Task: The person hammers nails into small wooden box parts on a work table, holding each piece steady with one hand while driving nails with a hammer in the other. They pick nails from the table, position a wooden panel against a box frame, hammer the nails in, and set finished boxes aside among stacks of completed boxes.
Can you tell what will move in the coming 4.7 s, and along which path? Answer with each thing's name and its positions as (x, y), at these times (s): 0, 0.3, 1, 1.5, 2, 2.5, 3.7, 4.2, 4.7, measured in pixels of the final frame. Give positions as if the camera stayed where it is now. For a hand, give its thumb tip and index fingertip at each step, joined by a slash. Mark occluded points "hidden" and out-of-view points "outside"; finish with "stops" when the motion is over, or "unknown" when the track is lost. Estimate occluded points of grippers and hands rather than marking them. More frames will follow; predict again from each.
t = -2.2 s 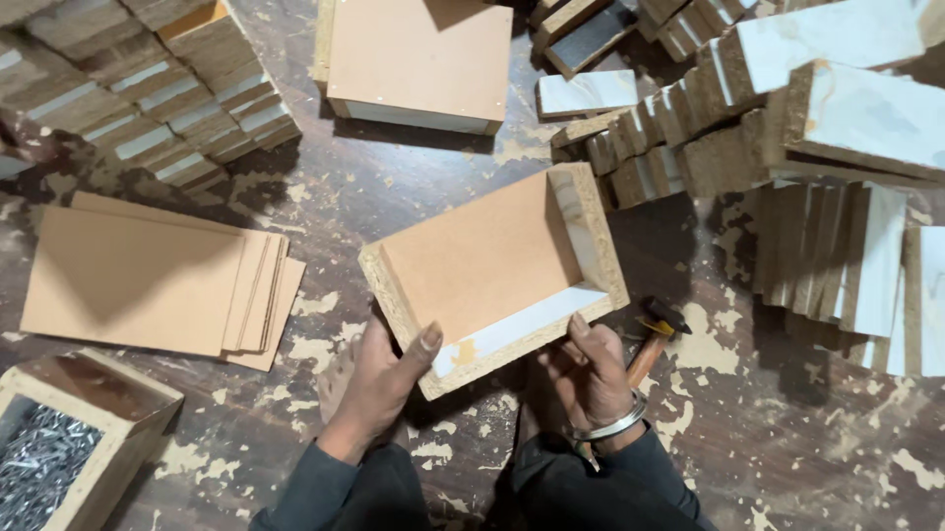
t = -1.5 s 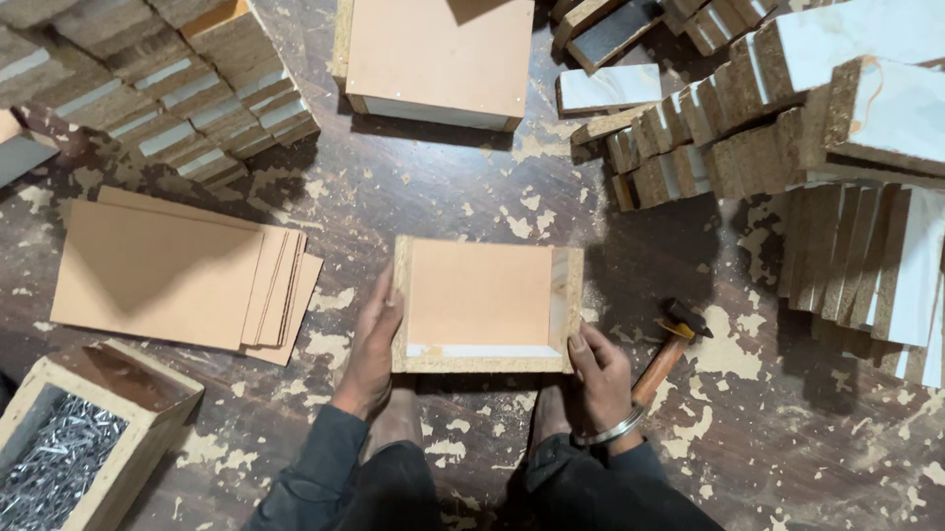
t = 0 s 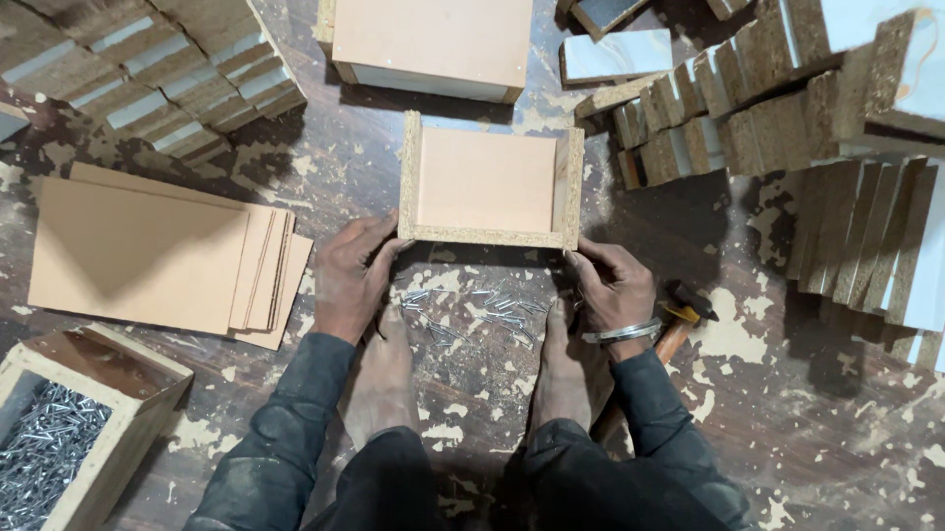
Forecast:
three-sided particleboard box: (490, 184) (492, 183) (492, 181) (492, 182) (484, 183) (448, 23) (467, 122) outside outside
left hand: (399, 242)/(393, 214) (404, 242)/(397, 216) (451, 250)/(446, 224) (452, 248)/(446, 224) (438, 225)/(394, 174) (370, 86)/(287, 20) (388, 96)/(384, 93) outside (381, 25)/outside
right hand: (576, 254)/(582, 239) (572, 257)/(583, 238) (515, 263)/(526, 235) (561, 252)/(569, 229) (565, 274)/(574, 225) (565, 202)/(594, 113) (561, 317)/(555, 303) (563, 315)/(557, 308) (554, 309)/(552, 307)

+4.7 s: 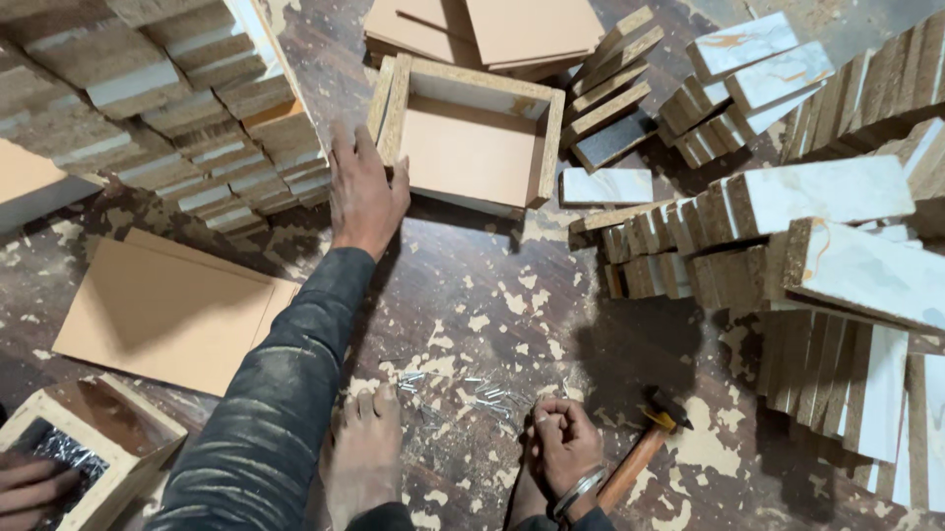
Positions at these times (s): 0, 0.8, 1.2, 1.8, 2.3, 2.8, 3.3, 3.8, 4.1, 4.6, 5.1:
three-sided particleboard box: (470, 136) (465, 149) (463, 144) (457, 152) stops
thin tan panel: (165, 319) (165, 319) (165, 319) (165, 319) (165, 319) (165, 319) (165, 310) (148, 319) (200, 322) (436, 302) (498, 280)
white-faced particleboard piece: (871, 271) (871, 271) (871, 271) (871, 271) (871, 271) (871, 271) (871, 271) (871, 271) (871, 271) (849, 316) (592, 409)
left hand: (413, 148)/(358, 100) (391, 124)/(353, 150) (397, 120)/(356, 146) (413, 360)/(410, 348) (404, 404)/(408, 394) (411, 391)/(409, 390) (236, 336)/(130, 348) (200, 347)/(158, 341) (212, 388)/(223, 372) (388, 347)/(404, 329) (461, 308)/(471, 312)
right hand: (539, 403)/(537, 400) (534, 399)/(541, 389) (532, 397)/(541, 388) (561, 395)/(568, 382) (705, 381)/(730, 373) (560, 399)/(558, 400) (568, 409)/(565, 408) (854, 332)/(859, 336) (808, 309)/(817, 303) (830, 381)/(848, 368) (619, 442)/(635, 422)

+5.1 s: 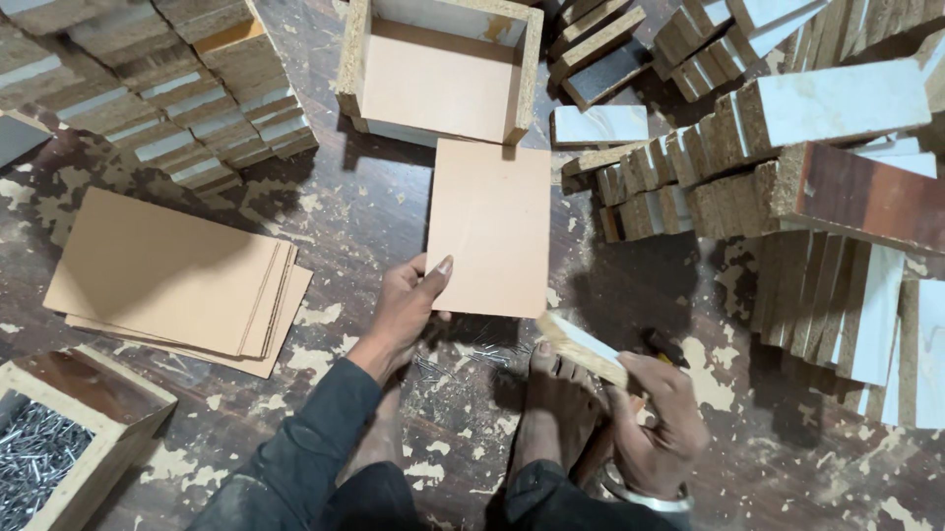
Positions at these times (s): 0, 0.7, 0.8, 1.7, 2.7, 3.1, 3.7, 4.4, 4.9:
thin tan panel: (489, 227) (488, 218) (481, 213) stops
white-faced particleboard piece: (591, 350) (500, 319) (486, 312) (481, 301) (476, 297) (472, 301) hidden hidden hidden
left hand: (451, 261)/(461, 265) (453, 251)/(459, 251) (446, 249)/(450, 248) (437, 264)/(437, 250) (418, 295)/(419, 269) (408, 299)/(413, 277) (396, 308)/(398, 301) (389, 303)/(402, 284) (467, 365)/(463, 345)
right hand: (616, 383)/(632, 362) (526, 324)/(543, 302) (511, 315)/(533, 295) (505, 301)/(528, 273) (516, 295)/(530, 283) (520, 301)/(535, 302) (517, 300)/(536, 293) (525, 302)/(538, 300) (591, 347)/(603, 340)

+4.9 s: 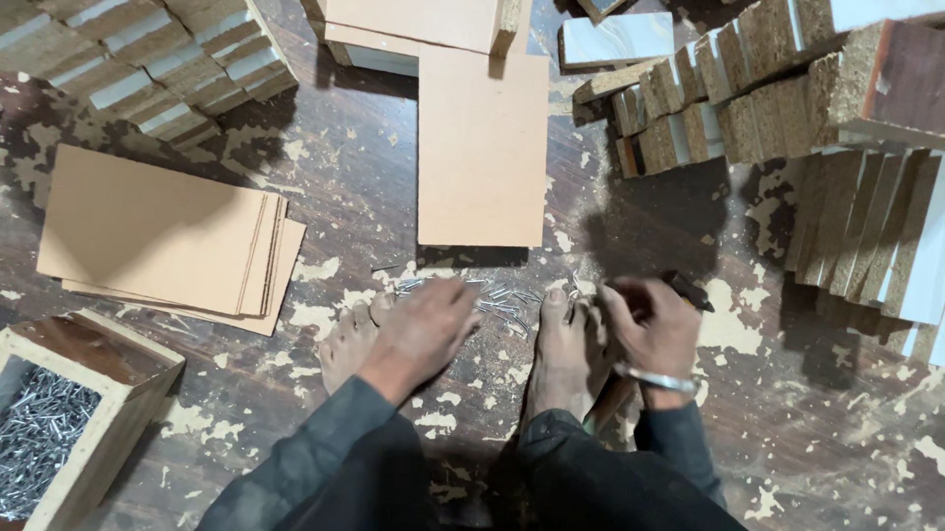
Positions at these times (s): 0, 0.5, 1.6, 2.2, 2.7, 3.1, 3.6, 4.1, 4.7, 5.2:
wooden-handled hammer: (628, 376) (645, 348) (672, 322) (580, 298) (617, 330) (626, 296) (642, 275) (642, 275) (642, 275) (640, 294)
left hand: (477, 314)/(473, 293) (480, 306)/(484, 291) (528, 251)/(535, 237) (520, 242)/(522, 229) (509, 237)/(523, 232) (521, 244)/(525, 233) (421, 251)/(430, 219) (413, 249)/(429, 226) stops
right hand: (610, 291)/(622, 283) (628, 360)/(676, 348) (650, 390)/(657, 362) (602, 370)/(615, 358) (609, 369)/(620, 364) (628, 343)/(617, 353) (538, 253)/(549, 232) (531, 243)/(543, 230) (527, 239)/(542, 234) (619, 349)/(636, 328)

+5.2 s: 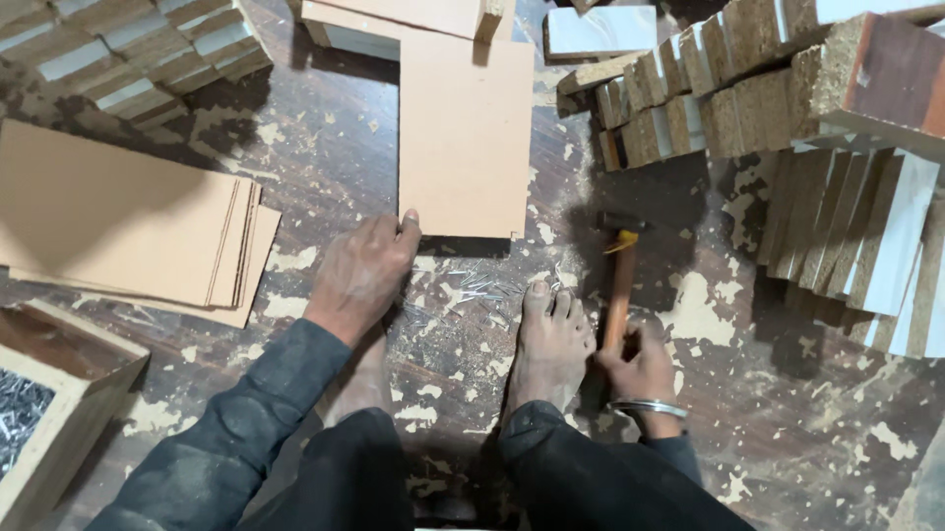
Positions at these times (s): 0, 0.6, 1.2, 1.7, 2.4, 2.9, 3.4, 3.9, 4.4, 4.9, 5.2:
wooden-handled hammer: (619, 288) (607, 310) (566, 283) (604, 268) (565, 287) (601, 318) (597, 307) (565, 292) (505, 275) (543, 274) (516, 265)
left hand: (386, 238)/(403, 213) (381, 237)/(401, 211) (386, 231)/(401, 212) (384, 232)/(399, 210) (388, 232)/(401, 217) (430, 283)/(427, 255) (452, 294)/(459, 280) (410, 242)/(419, 228) (413, 231)/(414, 216) (421, 228)/(418, 220) (421, 225)/(418, 216)
right hand: (598, 341)/(614, 321) (591, 351)/(608, 335) (578, 348)/(596, 328) (591, 341)/(612, 330) (581, 351)/(592, 326) (573, 368)/(586, 359) (575, 362)/(590, 363) (574, 361)/(581, 341) (542, 339)/(550, 311) (556, 337)/(569, 315) (541, 332)/(560, 296)

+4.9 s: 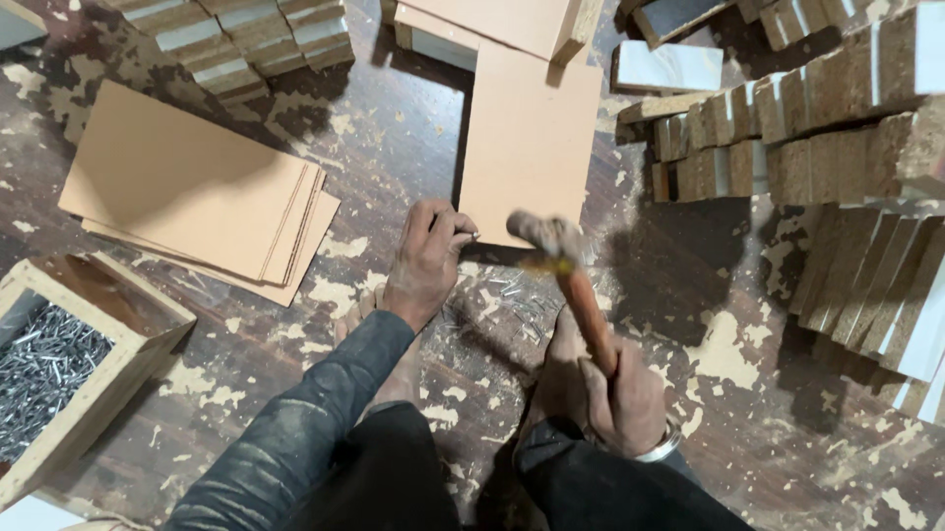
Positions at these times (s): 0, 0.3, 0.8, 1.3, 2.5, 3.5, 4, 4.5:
thin tan panel: (529, 149) (530, 150) (530, 150) (529, 150) (533, 146) (539, 142) (543, 246) (580, 236)
wooden-handled hammer: (579, 295) (551, 283) (547, 294) (533, 287) (536, 276) (643, 275) (635, 311) hidden
left hand: (466, 235)/(465, 227) (466, 232)/(465, 223) (456, 244)/(464, 213) (447, 241)/(464, 220) (454, 235)/(448, 202) (502, 223)/(499, 209) (451, 263)/(455, 251) (458, 181)/(451, 142)
right hand: (583, 359)/(599, 340) (567, 352)/(591, 319) (567, 352)/(582, 323) (569, 353)/(589, 316) (570, 338)/(583, 320) (631, 337)/(617, 340) (674, 284)/(721, 240) (615, 278)/(624, 264)

